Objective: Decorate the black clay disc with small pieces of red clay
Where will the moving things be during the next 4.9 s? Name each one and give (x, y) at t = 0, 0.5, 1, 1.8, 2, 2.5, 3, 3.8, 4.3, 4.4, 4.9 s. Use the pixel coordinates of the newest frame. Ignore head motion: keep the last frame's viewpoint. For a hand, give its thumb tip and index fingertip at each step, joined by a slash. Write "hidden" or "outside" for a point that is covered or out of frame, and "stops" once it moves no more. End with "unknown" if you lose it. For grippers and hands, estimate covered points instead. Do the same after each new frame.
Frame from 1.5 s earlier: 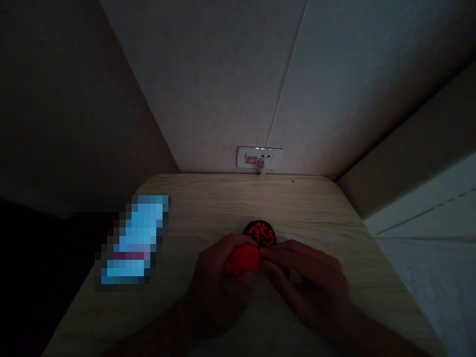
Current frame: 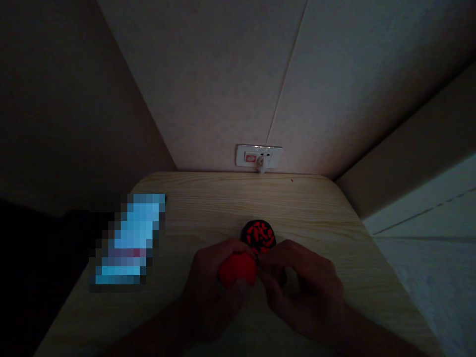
lump of red clay: (237, 269) (235, 271) (238, 267) (237, 261) (235, 252) (232, 247) stops
small red clay piece: hidden hidden hidden hidden (259, 288) (282, 235) (282, 238) (273, 243) (267, 247) (266, 247) hidden
left hand: (251, 279)/(256, 267) (247, 280)/(252, 274) (249, 272)/(255, 265) (246, 264)/(251, 254) (242, 253)/(246, 245) (240, 249)/(245, 242) stops
right hand: (265, 273)/(258, 269) (264, 278)/(253, 270) (263, 270)/(257, 266) (263, 283)/(259, 286) (269, 290)/(263, 297) (283, 237)/(285, 225) (280, 235)/(293, 244) (290, 238)/(290, 247) (269, 252)/(271, 251) (269, 252)/(268, 248) (279, 250)/(280, 257)

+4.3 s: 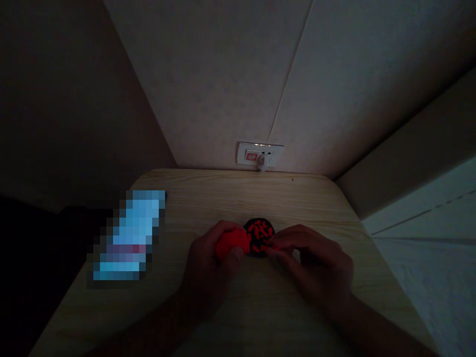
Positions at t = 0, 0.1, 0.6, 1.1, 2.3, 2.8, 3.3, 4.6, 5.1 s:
small red clay piece: (268, 245) (266, 245) hidden hidden (273, 238) (272, 236) (268, 254) hidden (274, 264)
right hand: (270, 250)/(271, 249) (270, 250)/(269, 247) (279, 248)/(281, 255) (283, 248)/(283, 263) (276, 244)/(271, 239) (278, 244)/(269, 240) (264, 258)/(270, 258) (274, 254)/(259, 249) (257, 272)/(271, 268)

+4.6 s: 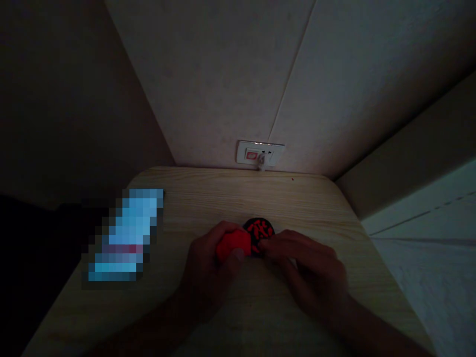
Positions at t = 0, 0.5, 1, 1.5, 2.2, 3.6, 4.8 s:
small red clay piece: hidden (274, 265) (270, 258) (267, 251) (266, 252) hidden (266, 252)
right hand: (274, 255)/(259, 249) (257, 272)/(271, 269) (283, 253)/(280, 270) (268, 257)/(264, 256) (271, 257)/(261, 257) (291, 241)/(278, 261) (265, 264)/(268, 260)

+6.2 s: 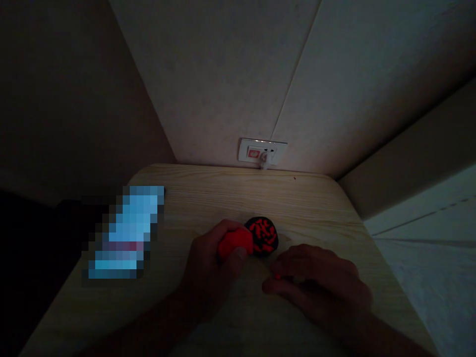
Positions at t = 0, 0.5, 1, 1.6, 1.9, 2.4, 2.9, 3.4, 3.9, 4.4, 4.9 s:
small red clay piece: (276, 277) (272, 263) (280, 240) (270, 241) (270, 242) (263, 242) hidden hidden hidden hidden hidden
right hand: (264, 287)/(274, 275) (274, 269)/(269, 269) (287, 250)/(278, 239) (274, 245)/(269, 241) (275, 248)/(273, 242) (268, 245)/(264, 242) (266, 244)/(264, 241) (267, 247)/(263, 245) (269, 252)/(263, 248) stops

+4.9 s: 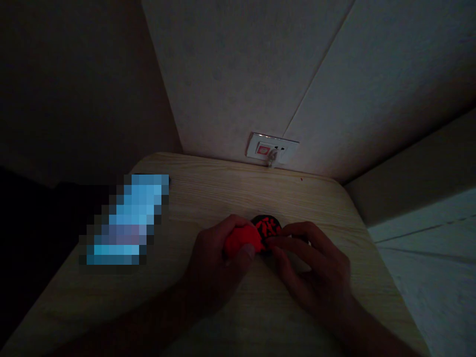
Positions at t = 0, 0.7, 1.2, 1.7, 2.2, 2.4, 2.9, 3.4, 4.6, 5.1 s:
lump of red clay: (243, 240) (243, 240) (249, 251) (257, 254) (250, 258) (245, 260) (242, 273) (245, 264) (250, 265) (256, 293)
left hand: (254, 243)/(255, 240) (253, 243)/(256, 239) (259, 258)/(263, 242) (258, 264)/(270, 245) (254, 267)/(263, 253) (253, 273)/(256, 264) (256, 284)/(253, 287) (258, 275)/(255, 275) (261, 271)/(268, 264) (261, 296)/(273, 293)
right hand: (277, 250)/(270, 244) (275, 252)/(269, 244) (278, 259)/(275, 243) (277, 263)/(277, 252) (275, 269)/(272, 264) (274, 274)/(268, 263) (278, 282)/(265, 274) (279, 275)/(270, 265) (272, 274)/(269, 275) (286, 256)/(285, 264)

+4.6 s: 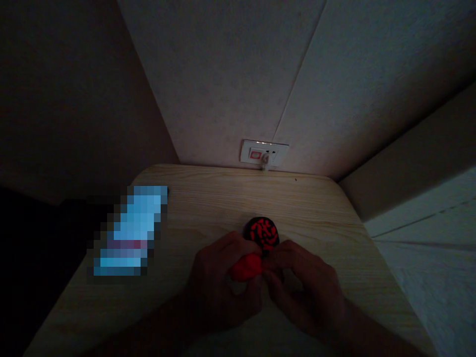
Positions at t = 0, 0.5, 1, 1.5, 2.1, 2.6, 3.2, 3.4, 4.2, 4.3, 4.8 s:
lump of red clay: (246, 267) (254, 293) (253, 295) (253, 292) stops
small red clay piece: hidden (281, 252) (276, 243) (281, 255) (277, 249) (279, 249) (286, 240) (284, 241) (280, 255) (281, 254) (274, 239)
left hand: (258, 272)/(264, 264) (258, 295)/(268, 292) (257, 306)/(268, 299) (257, 304)/(266, 298) (258, 302)/(269, 296) (259, 305)/(268, 298) (259, 300)/(270, 296) (258, 300)/(269, 295) stops
right hand: (268, 274)/(263, 274) (280, 256)/(278, 263) (280, 254)/(280, 249) (271, 256)/(288, 259) (275, 250)/(281, 253) (293, 240)/(280, 254) (284, 244)/(282, 245) (283, 247)/(278, 245) (269, 256)/(280, 260) (270, 259)/(279, 263) (279, 246)/(273, 239)

